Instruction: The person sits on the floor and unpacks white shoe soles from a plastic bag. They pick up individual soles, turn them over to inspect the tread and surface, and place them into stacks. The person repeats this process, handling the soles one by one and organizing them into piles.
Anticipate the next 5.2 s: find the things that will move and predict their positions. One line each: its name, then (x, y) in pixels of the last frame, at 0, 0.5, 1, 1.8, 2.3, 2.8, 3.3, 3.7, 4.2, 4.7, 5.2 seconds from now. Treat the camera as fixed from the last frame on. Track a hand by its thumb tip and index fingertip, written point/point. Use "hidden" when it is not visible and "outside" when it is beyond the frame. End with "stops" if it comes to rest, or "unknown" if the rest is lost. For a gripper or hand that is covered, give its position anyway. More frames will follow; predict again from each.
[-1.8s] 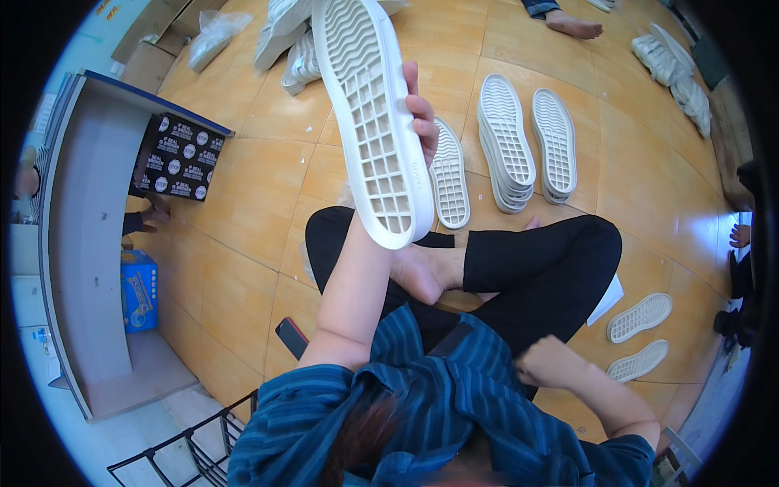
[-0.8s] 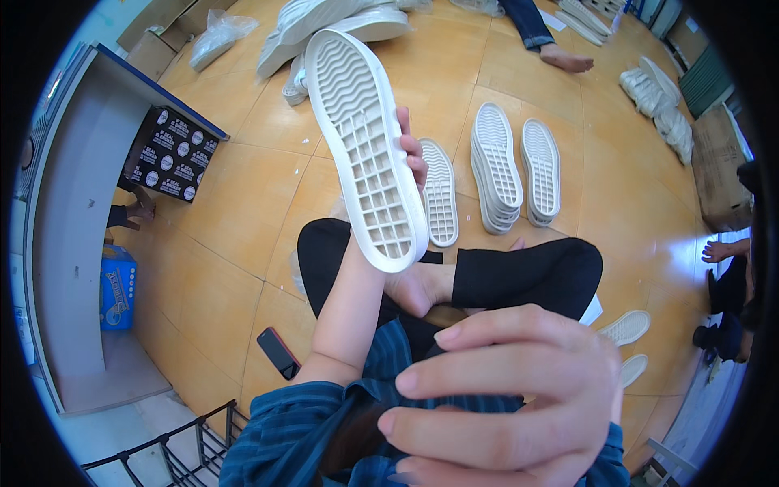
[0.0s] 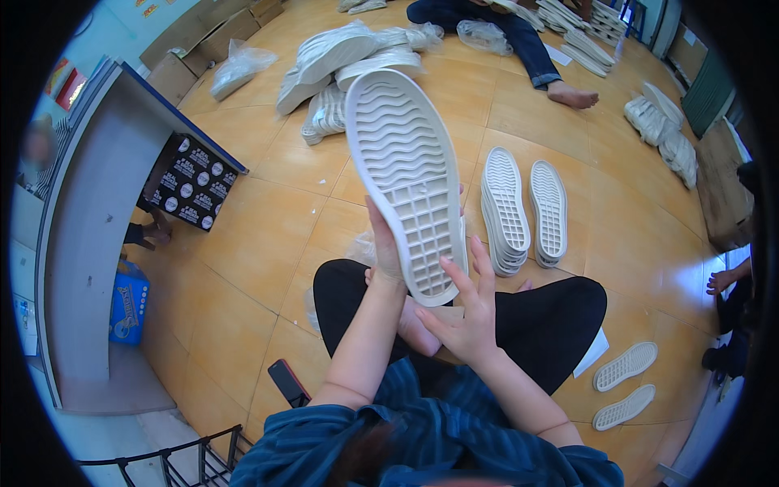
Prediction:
white shoe sole: (408, 185) (462, 207) (534, 182) (544, 197) (494, 241) (473, 238) (484, 231) (499, 235) (484, 211) (433, 195) (421, 198)
white sticker sheet: (593, 352) (593, 352) (593, 352) (593, 352) (593, 352) (578, 337) (595, 320) (599, 319) (605, 321) stops
left hand: (362, 196)/(427, 170) (417, 192)/(412, 179) (430, 485)/outside (606, 471)/(604, 478) (473, 254)/(483, 236) (457, 230)/(490, 242) (486, 242)/(499, 233) (486, 233)/(501, 232) (468, 219)/(481, 214) (431, 208)/(463, 192) (419, 212)/(474, 199)
right hand: (422, 309)/(444, 259) (517, 257)/(470, 235) (567, 256)/(535, 223) (573, 273)/(539, 238) (523, 327)/(545, 281) (582, 324)/(596, 326) (592, 315)/(602, 308) (577, 315)/(585, 310) (588, 317)/(591, 311) (594, 314)/(596, 312) (595, 313)/(597, 309)

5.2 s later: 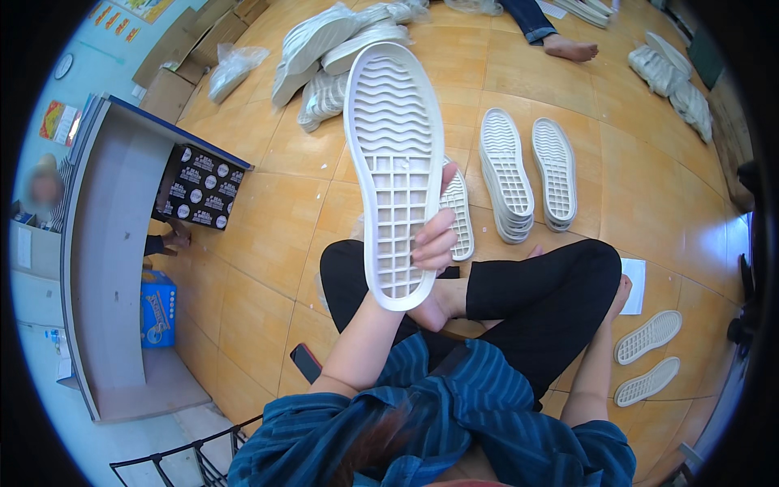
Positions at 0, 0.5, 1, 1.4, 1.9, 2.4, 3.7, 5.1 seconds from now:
white shoe sole: (394, 174) (433, 162) (437, 168) (467, 180) (472, 209) (472, 212) (571, 195) hidden
small stack of white soles: (506, 164) (506, 164) (506, 164) (506, 164) (506, 164) (506, 164) (506, 164) (305, 188)
left hand: (392, 189)/(455, 168) (436, 189)/(424, 170) (403, 181)/(428, 174) (439, 194)/(458, 188) (444, 193)/(462, 199) (444, 200)/(466, 204) (478, 174)/(470, 191) (307, 192)/(310, 194)
right hand: (615, 278)/(617, 274) (615, 279)/(616, 275) (632, 259)/(634, 259) (505, 207)/(512, 200) (493, 224)/(497, 216) (498, 214)/(506, 173) (563, 203)/(553, 191) (447, 273)/(450, 244)

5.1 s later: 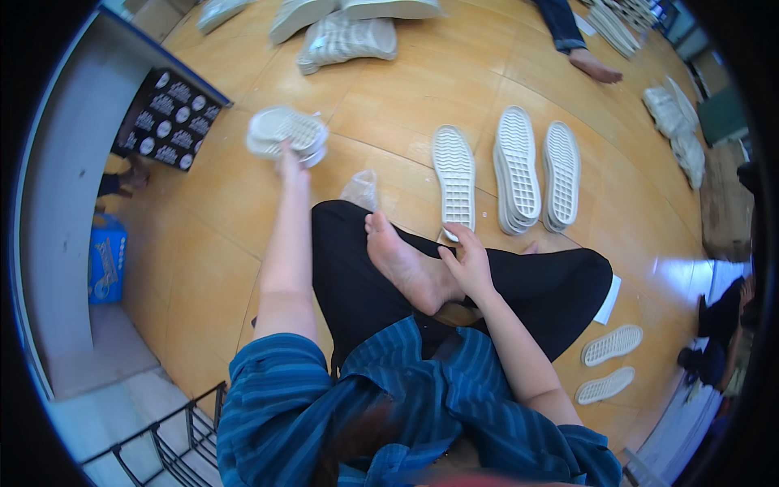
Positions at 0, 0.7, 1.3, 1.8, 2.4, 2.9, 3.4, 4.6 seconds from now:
white shoe sole: (454, 180) (458, 174) (480, 194) (458, 177) (457, 178) (500, 165) (493, 182) (461, 196)
small stack of white soles: (287, 134) (267, 177) stops
left hand: (288, 139)/(289, 141) (344, 156)/(345, 145) (462, 181)/(467, 176) (452, 181)/(444, 164) (485, 218)/(445, 166) (503, 228)/(501, 191) (509, 218)/(475, 151) (442, 173)/(447, 189)
right hand: (439, 253)/(447, 223) (452, 215)/(463, 191) (544, 242)/(518, 218) (532, 234)/(511, 221) (491, 240)/(502, 221) (518, 226)/(500, 216) (508, 234)/(476, 235) (515, 231)/(477, 234)

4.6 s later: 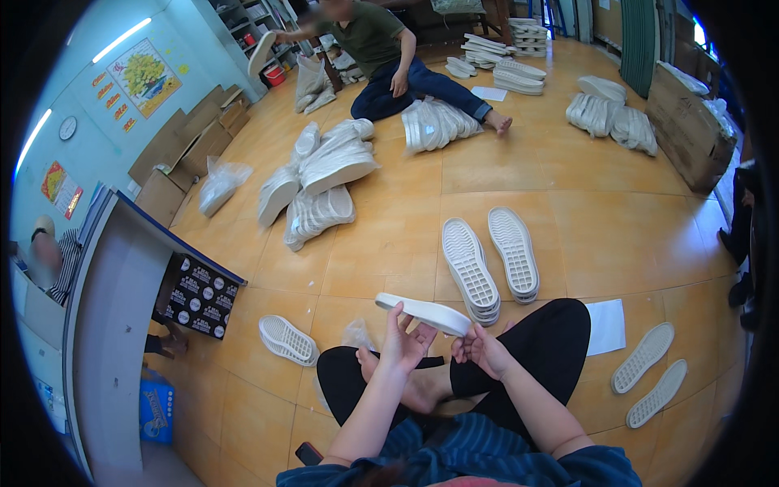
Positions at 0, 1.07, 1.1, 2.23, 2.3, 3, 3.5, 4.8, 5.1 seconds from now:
white shoe sole: (424, 314) (369, 320) (362, 321) (306, 337) (304, 339) (346, 363) (360, 375) (368, 327) (366, 326)
off-white shoe sole: (260, 54) (260, 54) (260, 54) (398, 261) (389, 280) (413, 306) (451, 293) (442, 302) (445, 301)
left hand: (398, 304)/(416, 312) (343, 321)/(377, 317) (336, 322)/(371, 317) (298, 333)/(320, 316) (297, 333)/(320, 316) (322, 355)/(340, 343) (340, 369)/(354, 354) (351, 327)/(369, 318) (350, 327)/(368, 317)
right hand: (476, 321)/(448, 337) (457, 317)/(449, 314) (450, 315)/(445, 309) (391, 286)/(384, 281) (386, 309)/(373, 299) (429, 316)/(424, 311) (487, 293)/(437, 299) (461, 318)/(465, 296) (463, 316)/(468, 294)

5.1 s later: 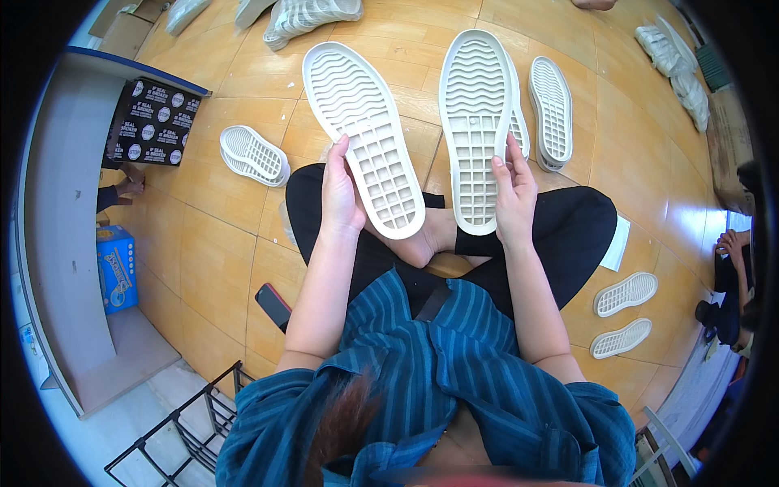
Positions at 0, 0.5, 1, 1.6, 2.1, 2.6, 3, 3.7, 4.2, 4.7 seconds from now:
white shoe sole: (364, 139) (383, 150) (357, 131) (346, 138) (351, 139) (362, 140) (390, 159) (390, 162) (382, 169) (382, 181)
off-white shoe sole: (476, 131) (461, 166) (539, 85) (536, 121) (545, 129) (523, 102) (507, 147) (474, 173) (464, 173) (453, 177)
left hand: (343, 138)/(368, 127) (354, 136)/(380, 129) (328, 130)/(348, 117) (314, 139)/(337, 124) (320, 138)/(343, 126) (331, 140)/(351, 128) (333, 133)/(403, 124) (340, 145)/(409, 128) (338, 154)/(393, 138) (335, 162)/(397, 149)
right hand: (496, 158)/(504, 133) (477, 176)/(478, 156) (554, 112)/(559, 78) (562, 127)/(552, 101) (565, 134)/(544, 113) (536, 141)/(547, 106) (538, 153)/(480, 135) (514, 169)/(467, 154) (496, 169)/(445, 166) (489, 167)/(444, 160)

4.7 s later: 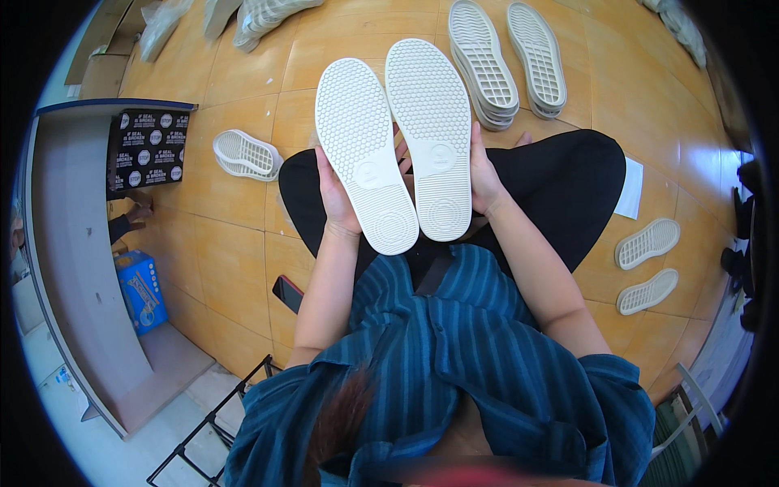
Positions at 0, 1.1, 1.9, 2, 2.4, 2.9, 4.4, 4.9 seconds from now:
white shoe sole: (365, 156) (363, 184) (344, 188) stops
off-white shoe sole: (433, 139) (435, 141) (462, 85) (460, 80) (438, 69) outside outside (404, 54)
left hand: (314, 147)/(375, 121) (320, 179)/(344, 163) unknown
right hand: (475, 123)/(429, 124) (476, 123)/(427, 128) (510, 75)/(452, 73) (511, 68)/(451, 66) (497, 53)/(434, 54) outside outside (408, 39)/(412, 40)

